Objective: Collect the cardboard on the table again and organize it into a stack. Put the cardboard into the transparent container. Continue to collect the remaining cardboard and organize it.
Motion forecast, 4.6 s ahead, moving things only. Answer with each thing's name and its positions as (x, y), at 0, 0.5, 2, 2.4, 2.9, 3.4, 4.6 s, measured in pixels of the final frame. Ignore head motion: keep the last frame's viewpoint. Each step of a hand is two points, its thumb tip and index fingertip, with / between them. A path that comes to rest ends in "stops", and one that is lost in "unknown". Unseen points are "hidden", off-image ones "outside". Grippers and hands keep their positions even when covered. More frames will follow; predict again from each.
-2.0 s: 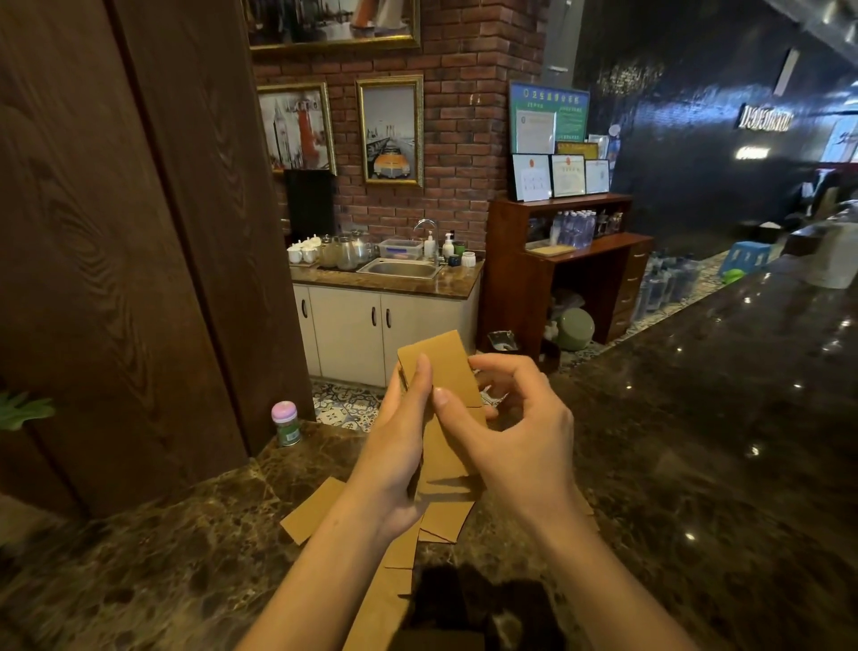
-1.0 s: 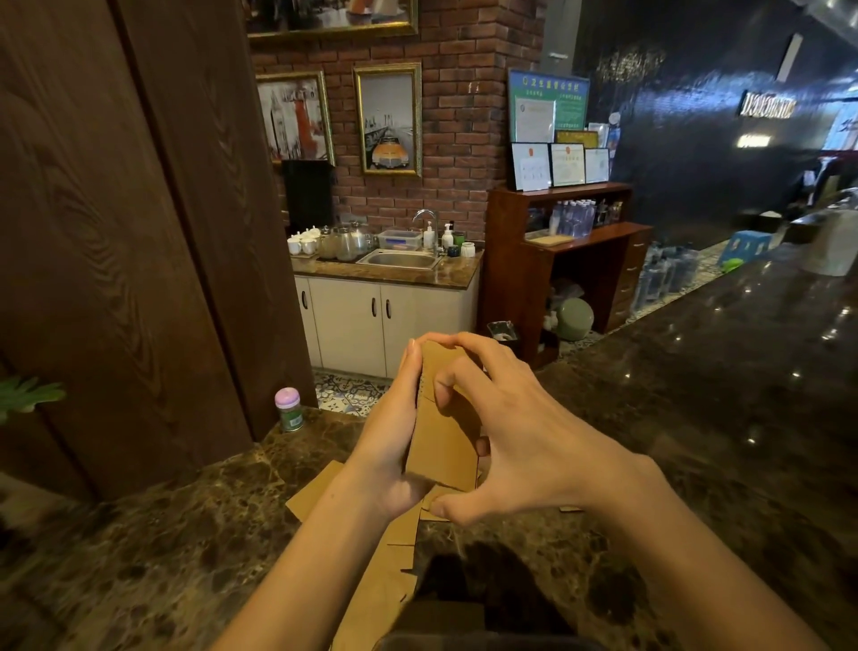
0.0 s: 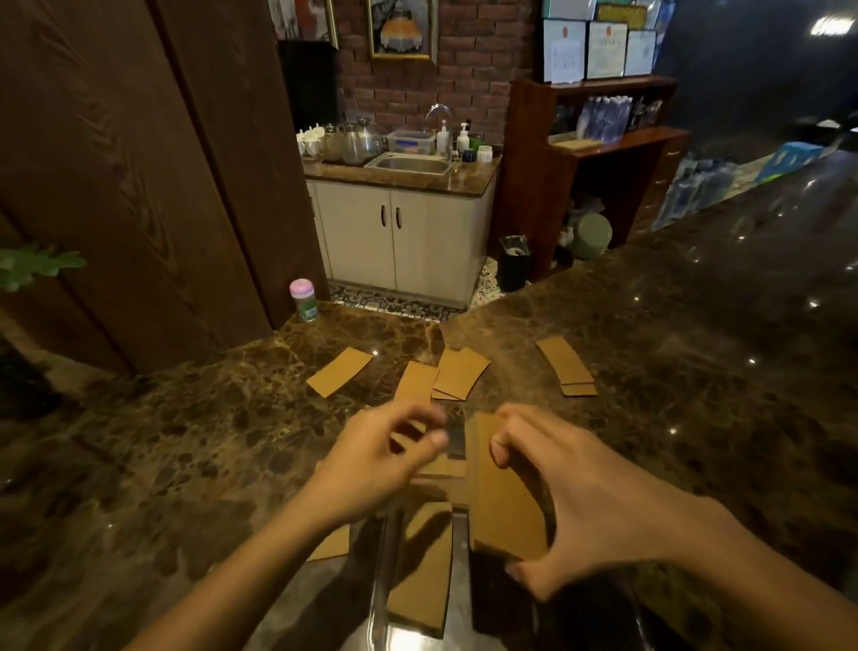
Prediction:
stack of brown cardboard sleeves: (505, 486) (480, 581) (471, 569) (468, 566) (473, 513) stops
stack of brown cardboard sleeves: (457, 373) (457, 373) (457, 373) (457, 373) (457, 373) (459, 370) (444, 335)
left hand: (443, 433)/(448, 417) (421, 602)/(445, 538) (433, 575)/(445, 526) (432, 570)/(437, 527) (478, 454)/(465, 415) (436, 405)/(397, 371) (436, 309)/(453, 305)
right hand: (514, 586)/(492, 477) outside/(463, 545) (457, 614)/(455, 536) (461, 612)/(455, 536) (469, 437)/(479, 421) (460, 386)/(476, 371) (453, 267)/(442, 309)

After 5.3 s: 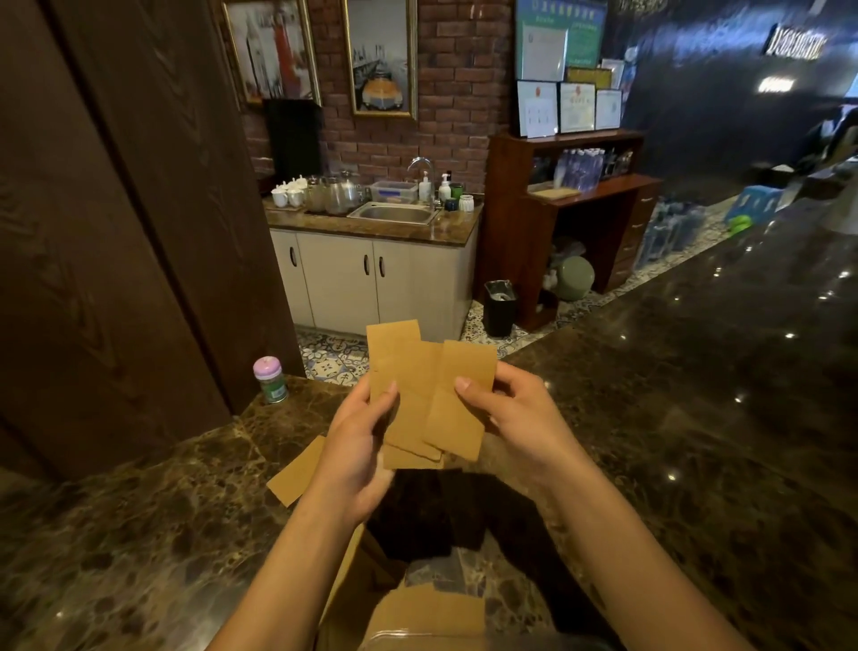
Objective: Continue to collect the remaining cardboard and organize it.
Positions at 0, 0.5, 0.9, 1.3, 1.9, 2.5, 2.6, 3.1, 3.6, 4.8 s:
stack of brown cardboard sleeves: (429, 396) (462, 381) (446, 396) (464, 400) (424, 541) (440, 548) (450, 524) (431, 416) (427, 404) (453, 409)
left hand: (399, 384)/(406, 362) (389, 377)/(396, 348) (425, 369)/(429, 353) (417, 373)/(464, 389) (369, 633)/(361, 560) (374, 555)/(375, 509) (377, 526)/(365, 484) (411, 418)/(424, 396) (407, 385)/(399, 364) (476, 407)/(490, 388)
right hand: (457, 379)/(452, 362) (492, 366)/(487, 349) (459, 400)/(448, 379) (467, 381)/(455, 360) (417, 537)/(412, 528) (437, 536)/(430, 527) (453, 507)/(444, 498) (455, 399)/(449, 382) (457, 403)/(450, 387) (430, 520)/(450, 320)

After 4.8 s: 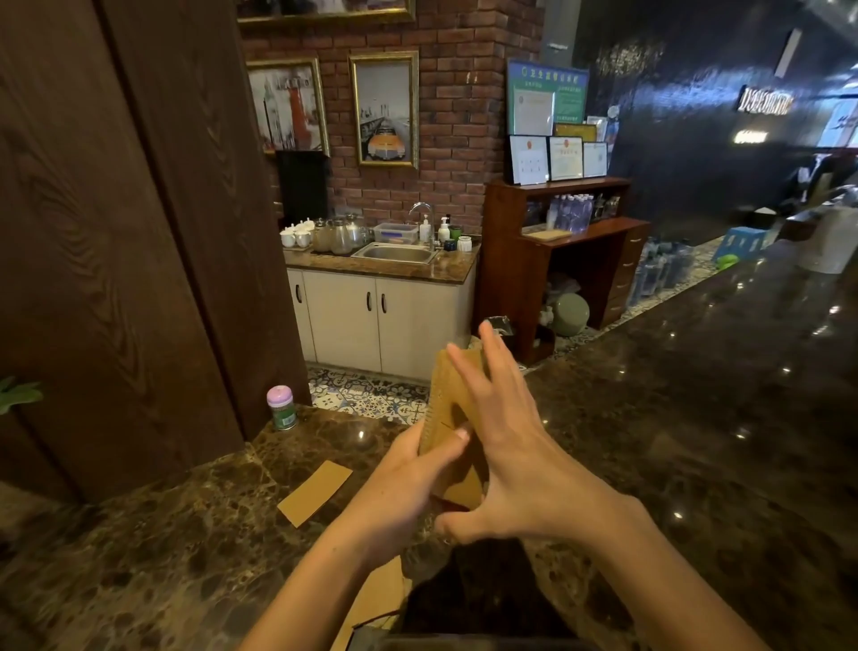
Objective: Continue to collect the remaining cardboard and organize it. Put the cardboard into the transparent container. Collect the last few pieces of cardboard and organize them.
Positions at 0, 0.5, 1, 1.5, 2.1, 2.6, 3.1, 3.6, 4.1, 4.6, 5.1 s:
stack of brown cardboard sleeves: (453, 419) (455, 445) (449, 508) (461, 544) (480, 641) outside outside outside outside outside outside
stack of brown cardboard sleeves: (379, 591) (379, 591) (379, 591) (379, 591) (379, 591) (379, 591) (379, 591) (379, 591) (379, 591) (379, 591) (340, 587)
left hand: (472, 418)/(484, 402) (470, 412)/(498, 418) (448, 403)/(499, 449) (489, 495)/(504, 494) (520, 596)/(544, 566) outside/(469, 628) outside outside outside outside outside/(282, 595)
right hand: (434, 517)/(450, 344) (441, 532)/(456, 406) (435, 586)/(445, 458) outside/(457, 474) outside/(480, 566) outside outside outside outside outside (345, 582)/(378, 527)

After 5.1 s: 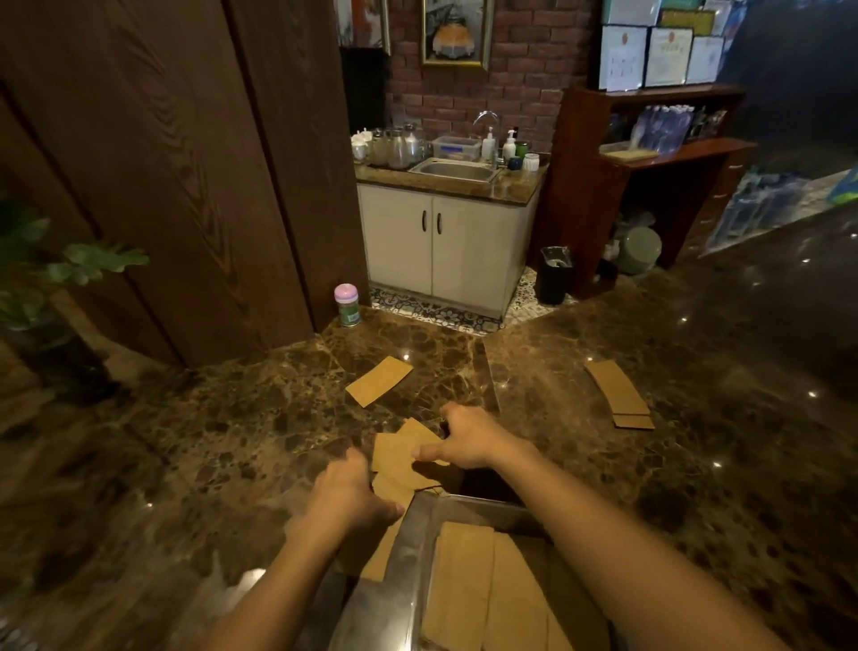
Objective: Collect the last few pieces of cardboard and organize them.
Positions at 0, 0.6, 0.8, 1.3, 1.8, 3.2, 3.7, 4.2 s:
stack of brown cardboard sleeves: (406, 456) (440, 437) (458, 392) (488, 349) (505, 324) (551, 322) (480, 337) (493, 373)
left hand: (403, 508)/(354, 457) (381, 456)/(375, 446) (402, 392)/(402, 388) (491, 330)/(495, 320) (519, 339)/(497, 306) (457, 261)/(506, 296) (479, 289)/(485, 279) (462, 337)/(476, 368)
right hand: (411, 453)/(439, 415) (439, 427)/(450, 423) (468, 374)/(466, 375) (510, 314)/(492, 313) (546, 306)/(546, 280) (558, 302)/(536, 285) (467, 338)/(496, 293) (477, 443)/(499, 372)

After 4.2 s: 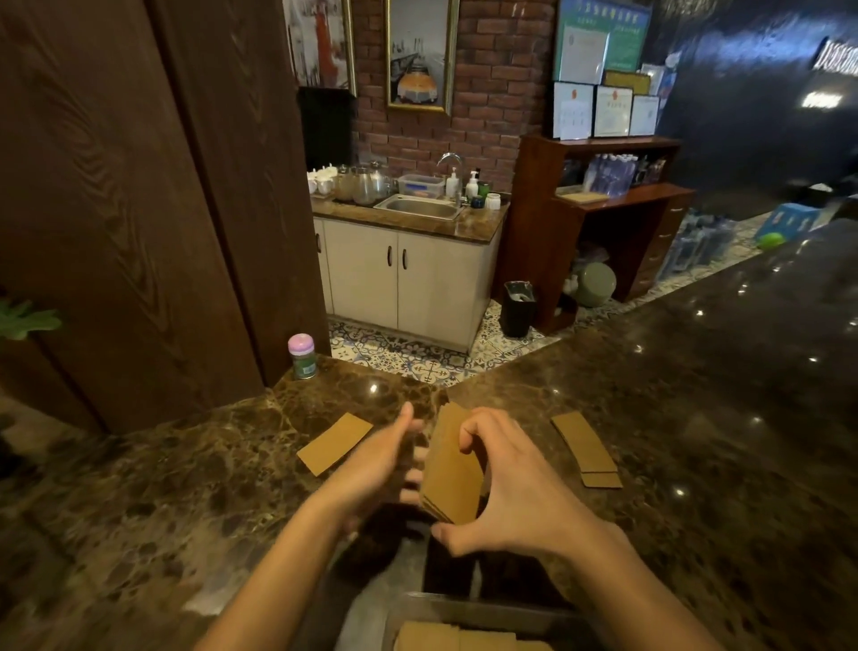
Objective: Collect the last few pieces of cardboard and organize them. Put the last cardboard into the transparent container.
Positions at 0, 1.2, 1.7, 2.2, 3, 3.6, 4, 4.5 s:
stack of brown cardboard sleeves: (452, 464) (486, 365) (530, 379) (612, 604) outside outside outside outside
single brown cardboard sleeve: (334, 443) (431, 387) hidden hidden hidden hidden hidden hidden
left hand: (421, 406)/(438, 435) (424, 373)/(424, 343) (473, 334)/(507, 335) (520, 396)/(561, 425) (418, 595)/(418, 549) (411, 632)/(436, 577) (418, 632)/(437, 574) (446, 578)/(446, 585)
right hand: (436, 538)/(460, 453) (464, 446)/(491, 368) (485, 471)/(497, 363) (491, 590)/(505, 430) outside outside outside/(402, 640) outside/(452, 619)

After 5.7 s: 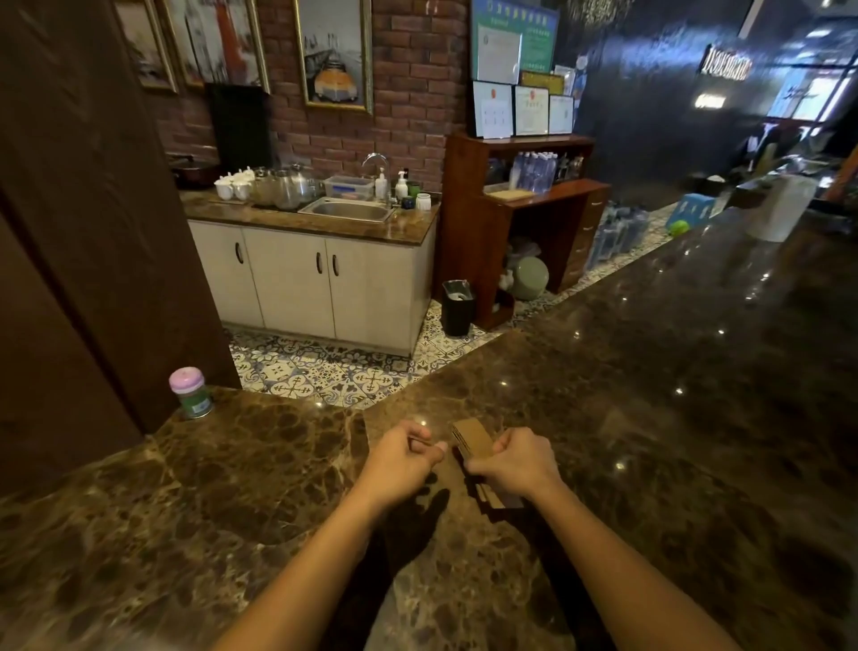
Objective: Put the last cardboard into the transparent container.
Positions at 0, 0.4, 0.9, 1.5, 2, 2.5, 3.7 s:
thin stack of brown cardboard sleeves: (481, 458) (448, 411) (460, 395) (407, 538) outside outside outside
left hand: (445, 445)/(434, 438) (460, 375)/(445, 393) (478, 363)/(482, 356) (407, 477)/(470, 470) outside outside outside
right hand: (462, 464)/(488, 462) (436, 409)/(447, 403) (438, 455)/(461, 364) (396, 646)/(403, 476) outside outside outside

